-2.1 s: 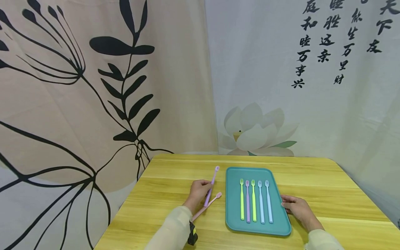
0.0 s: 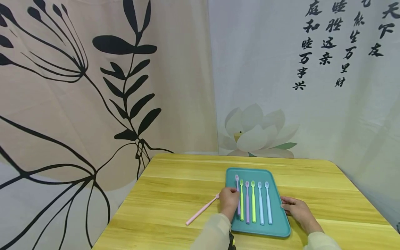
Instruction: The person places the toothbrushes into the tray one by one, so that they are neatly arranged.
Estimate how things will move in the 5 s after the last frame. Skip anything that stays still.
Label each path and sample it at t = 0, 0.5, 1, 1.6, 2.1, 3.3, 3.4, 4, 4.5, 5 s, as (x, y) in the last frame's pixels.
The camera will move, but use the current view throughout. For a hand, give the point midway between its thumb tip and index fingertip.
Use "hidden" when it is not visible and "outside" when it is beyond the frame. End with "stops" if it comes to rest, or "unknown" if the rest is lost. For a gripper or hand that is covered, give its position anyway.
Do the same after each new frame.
left hand: (234, 191) (234, 194) (233, 196) (231, 191) (224, 184) (208, 190) (207, 191) (202, 199) (202, 207) (201, 209)

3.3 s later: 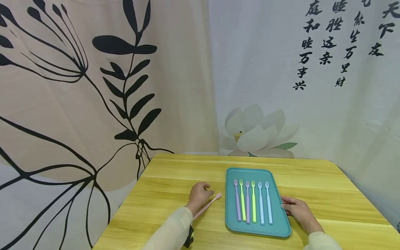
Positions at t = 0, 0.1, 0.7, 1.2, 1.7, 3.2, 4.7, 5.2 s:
pink toothbrush: (204, 209) (204, 209) (204, 209) (204, 208) (204, 208) (214, 198) (231, 192) (232, 194)
left hand: (209, 190) (208, 192) (202, 199) (202, 207) (201, 209) (213, 198) (227, 190) (229, 193)

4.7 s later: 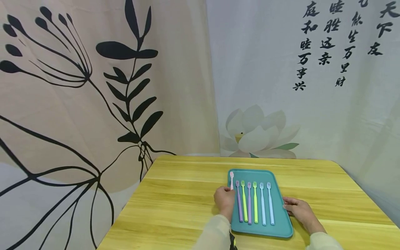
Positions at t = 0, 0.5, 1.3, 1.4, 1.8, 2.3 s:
left hand: (229, 191) (230, 194) (230, 197) stops

